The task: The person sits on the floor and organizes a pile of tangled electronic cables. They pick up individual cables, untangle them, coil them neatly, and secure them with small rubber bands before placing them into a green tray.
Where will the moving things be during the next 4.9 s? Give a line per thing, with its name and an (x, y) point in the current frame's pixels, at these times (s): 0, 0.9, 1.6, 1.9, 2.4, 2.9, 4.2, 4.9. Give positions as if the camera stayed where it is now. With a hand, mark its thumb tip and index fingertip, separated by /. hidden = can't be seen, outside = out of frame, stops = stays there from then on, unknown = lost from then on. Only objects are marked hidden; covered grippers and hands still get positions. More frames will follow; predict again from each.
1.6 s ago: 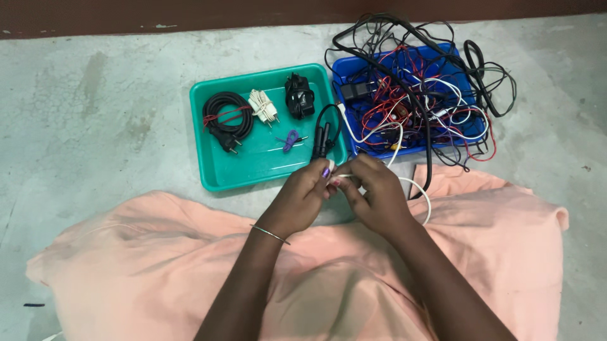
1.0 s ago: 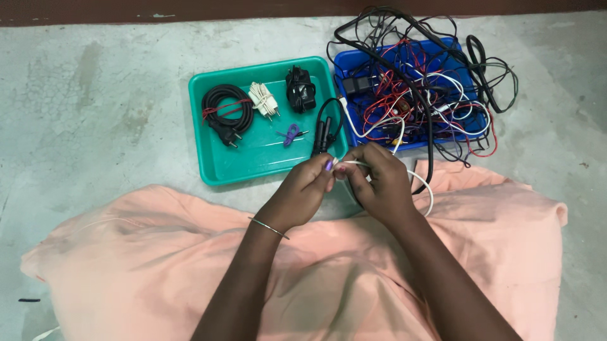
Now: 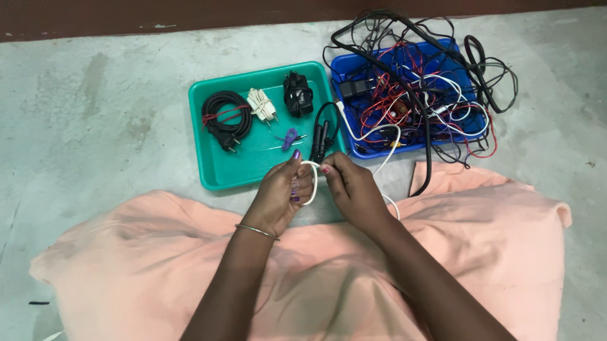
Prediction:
white USB cable: (316, 172) (303, 175) (293, 144) (312, 150) (333, 158) (330, 160) (299, 146) (310, 148)
left hand: (297, 151)/(300, 176) (287, 158)/(299, 164) (297, 148)/(303, 146) (309, 160)/(314, 151) (332, 172)/(327, 169) (327, 164)/(329, 171) (312, 152)/(313, 135) (313, 163)/(317, 146)
right hand: (325, 168)/(326, 169) (317, 181)/(317, 180) (313, 187)/(311, 191) (336, 168)/(334, 172) (346, 157)/(344, 164) (346, 153)/(344, 153) (317, 182)/(314, 177) (326, 178)/(328, 172)

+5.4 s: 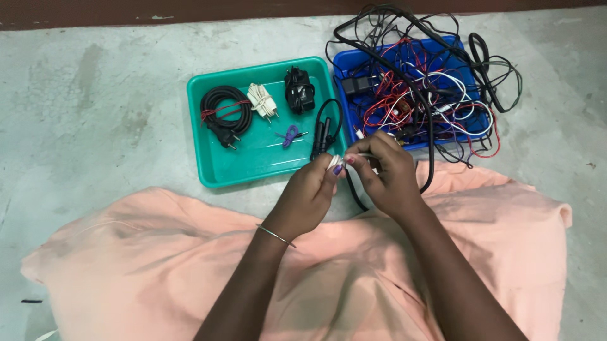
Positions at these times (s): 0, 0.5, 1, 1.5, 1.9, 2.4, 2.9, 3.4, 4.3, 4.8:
white USB cable: (336, 163) (303, 159) (307, 149) (329, 165) (333, 167) (327, 165) (327, 162) (323, 169) (324, 176) (331, 175)
left hand: (336, 168)/(335, 176) (292, 147)/(303, 138) (310, 159)/(313, 147) (326, 166)/(327, 174) (329, 166)/(328, 175) (326, 167)/(327, 178) (326, 162)/(338, 171) (313, 154)/(324, 173) (315, 150)/(313, 149) (318, 148)/(321, 149)
right hand: (350, 157)/(351, 154) (323, 172)/(325, 171) (324, 187)/(324, 179) (335, 176)/(340, 167) (345, 172)/(344, 164) (372, 139)/(368, 130) (335, 164)/(326, 154) (322, 168)/(325, 165) (330, 162)/(328, 166) (351, 150)/(347, 152)

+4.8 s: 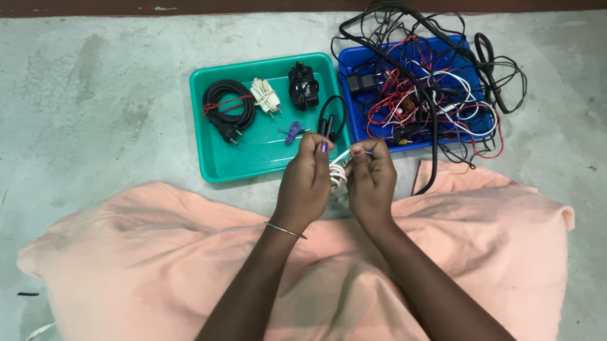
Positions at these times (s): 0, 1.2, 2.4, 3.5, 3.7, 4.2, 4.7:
white USB cable: (337, 173) (311, 171) (316, 156) (325, 163) (327, 175) (338, 180) (349, 185)
left hand: (325, 145)/(328, 147) (295, 144)/(298, 147) (302, 137)/(304, 135) (316, 154)/(314, 144) (321, 156)/(322, 148) (335, 163)/(333, 155) (343, 168)/(338, 150)
right hand: (357, 148)/(353, 151) (315, 182)/(316, 185) (314, 182)/(311, 177) (325, 178)/(333, 173) (331, 169)/(334, 165) (339, 156)/(342, 162) (347, 154)/(344, 165)

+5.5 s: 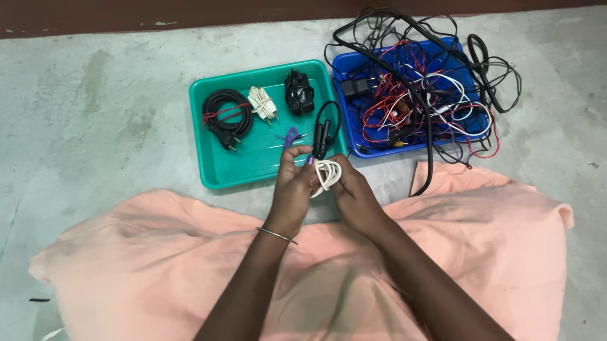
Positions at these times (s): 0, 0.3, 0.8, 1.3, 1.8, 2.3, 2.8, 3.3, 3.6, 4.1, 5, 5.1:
white USB cable: (326, 174) (317, 173) (319, 176) (325, 165) (327, 155) (317, 159) (328, 155) (327, 155) (326, 155) (320, 156) (312, 157) (312, 158)
left hand: (313, 160)/(311, 150) (304, 157)/(311, 152) (309, 149)/(323, 159) (323, 170)/(331, 170) (323, 159)/(323, 160) (317, 159)/(305, 163) (323, 172)/(325, 156) (326, 169)/(327, 153) (322, 165)/(327, 155) (314, 161)/(321, 158) (305, 159)/(313, 156) (305, 161)/(313, 160)
right hand: (331, 182)/(323, 174) (316, 184)/(319, 169) (326, 184)/(326, 167) (332, 174)/(333, 168) (334, 158)/(331, 179) (325, 179)/(328, 173) (331, 172)/(327, 161) (329, 177)/(327, 165) (333, 168)/(344, 158) (329, 184)/(320, 172) (331, 190)/(321, 185) (329, 192)/(319, 187)

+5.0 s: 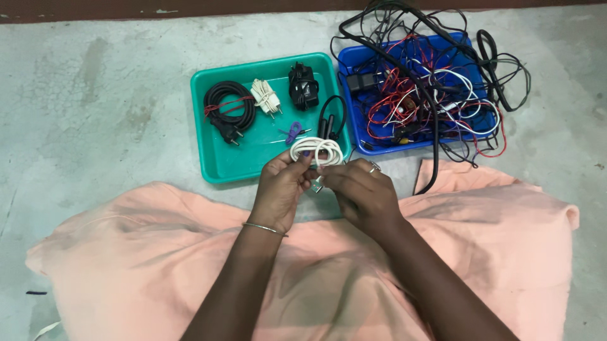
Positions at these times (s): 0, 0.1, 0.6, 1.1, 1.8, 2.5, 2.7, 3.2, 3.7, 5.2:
white USB cable: (317, 152) (317, 153) (335, 158) (333, 159) (323, 158) (326, 157) (328, 156) (322, 150) (326, 151) (345, 163)
left hand: (309, 154)/(317, 151) (310, 157)/(317, 155) (327, 163)/(335, 148) (327, 170)/(332, 151) (318, 161)/(321, 148) (324, 165)/(329, 152) (325, 162)/(329, 150) (312, 152)/(316, 141) (320, 154)/(322, 141) (333, 167)/(337, 153)
right hand: (336, 186)/(326, 181) (334, 188)/(324, 183) (347, 156)/(350, 149) (338, 173)/(337, 162) (328, 175)/(338, 166) (340, 180)/(332, 164) (336, 177)/(331, 166) (333, 171)/(337, 155) (339, 161)/(347, 148) (365, 140)/(338, 154)

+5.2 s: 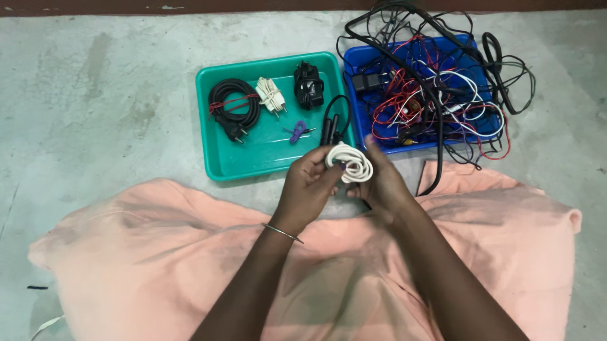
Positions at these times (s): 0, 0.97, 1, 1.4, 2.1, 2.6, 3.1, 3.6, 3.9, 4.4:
white USB cable: (349, 164) (352, 173) (351, 173) (340, 169) (331, 179) (337, 165) (340, 157) (347, 172) stops
left hand: (338, 167)/(342, 153) (343, 171)/(350, 154) (342, 170)/(348, 153) (325, 171)/(320, 156) (325, 178)/(318, 171) (321, 170)/(328, 155) (325, 164)/(326, 154) (320, 162)/(320, 153) (306, 156)/(305, 147) (308, 155)/(306, 145)
right hand: (369, 141)/(341, 155) (397, 131)/(389, 136) (401, 130)/(393, 135) (408, 128)/(400, 130) (336, 186)/(344, 183) (347, 172)/(340, 162) (333, 178)/(343, 155) (332, 189)/(334, 159) (328, 191)/(330, 160) (331, 186)/(340, 156)

